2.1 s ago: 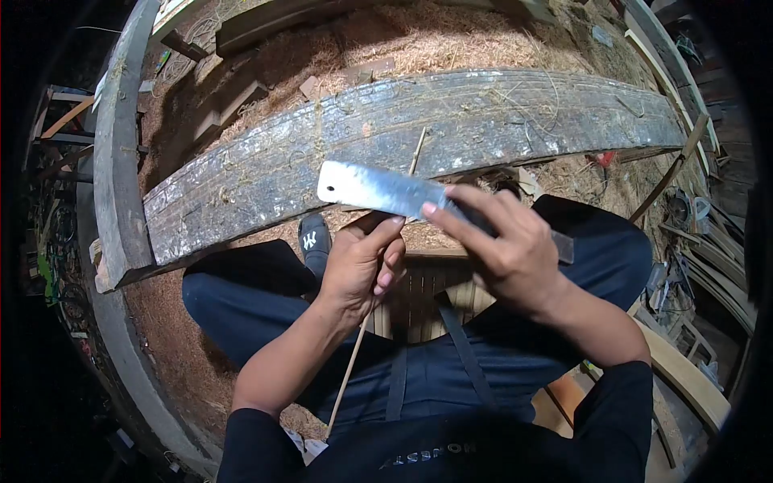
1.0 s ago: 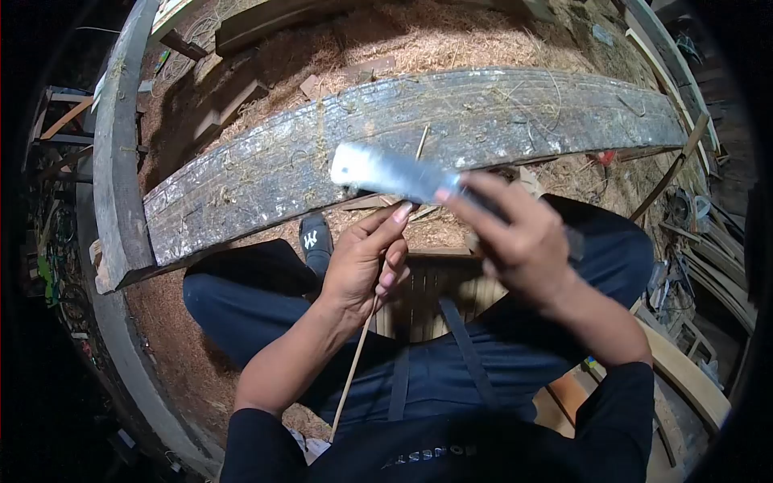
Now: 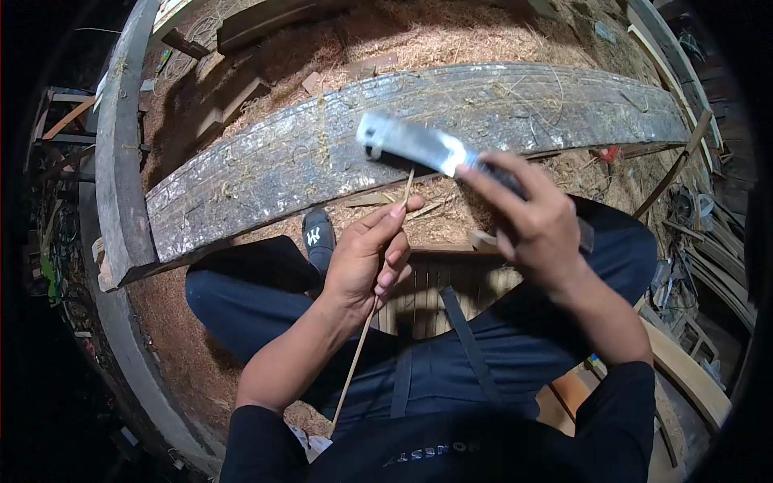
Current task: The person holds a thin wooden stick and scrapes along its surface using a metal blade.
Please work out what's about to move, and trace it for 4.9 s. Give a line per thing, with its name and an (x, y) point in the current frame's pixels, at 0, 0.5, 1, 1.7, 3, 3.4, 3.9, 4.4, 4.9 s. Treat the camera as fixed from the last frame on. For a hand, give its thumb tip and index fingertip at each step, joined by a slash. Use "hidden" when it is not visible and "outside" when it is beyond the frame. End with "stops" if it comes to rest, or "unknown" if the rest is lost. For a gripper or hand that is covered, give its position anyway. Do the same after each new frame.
metal cleaver blade with dark handle: (460, 163) (459, 165) (449, 180) (451, 167) (451, 167) (442, 185) (452, 166) (449, 169) (501, 125)
left hand: (395, 205)/(418, 204) (389, 204)/(415, 206) (389, 204)/(416, 208) (384, 205)/(413, 210) (384, 203)/(405, 220) (382, 202)/(406, 220) (382, 203)/(401, 222) (380, 203)/(400, 226) (382, 203)/(402, 215)
right hand: (489, 212)/(458, 176) (487, 224)/(458, 182) (489, 214)/(453, 180) (491, 209)/(456, 174) (488, 201)/(457, 171) (483, 216)/(449, 185) (488, 211)/(452, 179) (482, 213)/(445, 182) (520, 150)/(504, 141)

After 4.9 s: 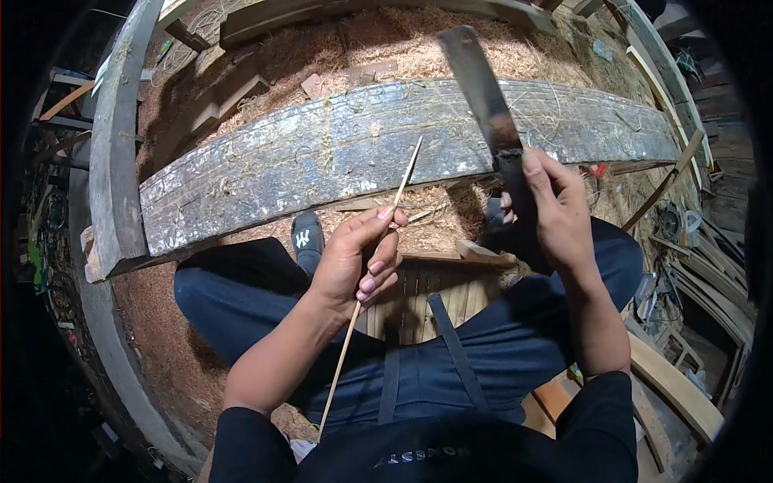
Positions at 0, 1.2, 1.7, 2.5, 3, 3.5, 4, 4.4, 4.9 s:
thin wooden stick: (366, 280) (379, 284) (381, 274) (381, 276) (379, 278) (375, 270) (378, 282) (384, 287) (384, 289)
metal cleaver blade with dark handle: (502, 139) (441, 178) (419, 209) (431, 191) (429, 191) (406, 220) (419, 205) (421, 206) (406, 224)
left hand: (383, 208)/(403, 221) (400, 227)/(423, 228) (400, 229)/(412, 227) (398, 222)/(396, 255) (399, 226)/(403, 243) (394, 220)/(400, 230) (400, 225)/(403, 255) (409, 229)/(416, 246) (406, 234)/(414, 251)
right hand: (520, 164)/(504, 154) (470, 250)/(466, 208) (452, 265)/(449, 219) (460, 250)/(452, 209) (457, 259)/(447, 220) (452, 262)/(436, 225) (457, 252)/(464, 202) (433, 257)/(454, 226) (421, 252)/(453, 236)

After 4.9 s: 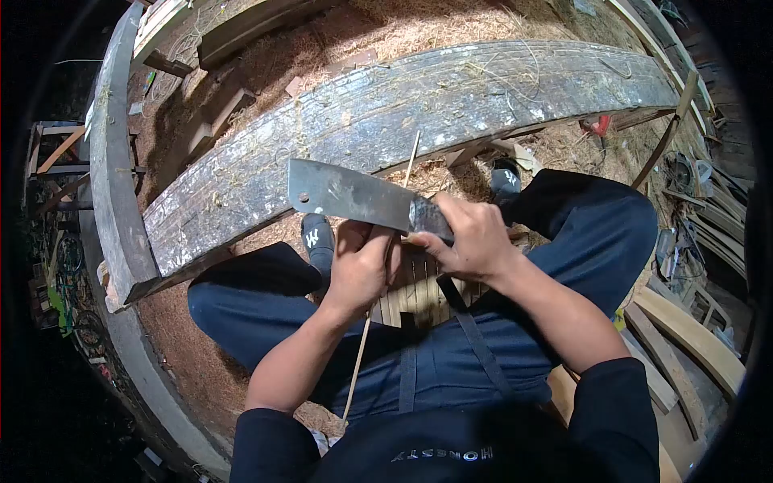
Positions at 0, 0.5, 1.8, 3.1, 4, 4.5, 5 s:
thin wooden stick: (377, 275) (370, 278) (361, 287) (348, 291) stops
metal cleaver blade with dark handle: (393, 206) (392, 200) (406, 167) (393, 189) (408, 172) (400, 184) (406, 177)
left hand: (391, 216)/(402, 233) (382, 214)/(394, 231) (380, 218)/(387, 240) (366, 221)/(374, 244) (373, 221)/(384, 248) (378, 222)/(388, 241) (379, 224)/(387, 246)
right hand: (410, 233)/(444, 212) (412, 219)/(444, 210) (411, 215)/(451, 210) (407, 232)/(445, 221) (420, 216)/(461, 216) (411, 231)/(453, 222) (416, 229)/(456, 221)

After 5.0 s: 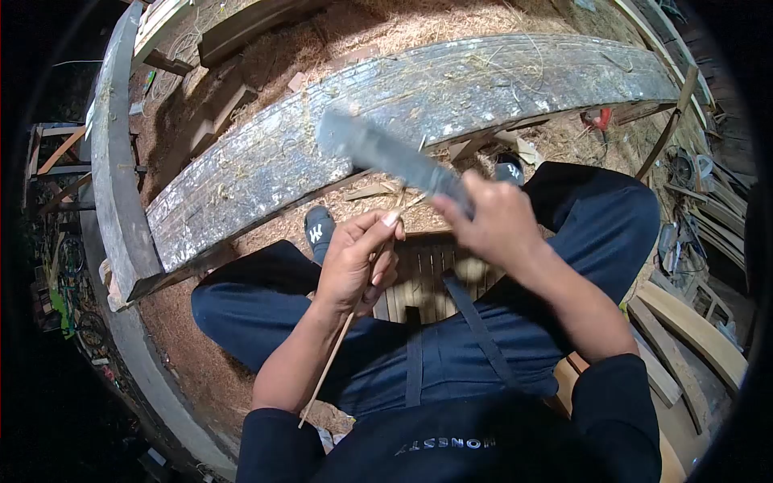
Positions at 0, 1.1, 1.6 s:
metal cleaver blade with dark handle: (414, 167) (411, 174) (400, 193)

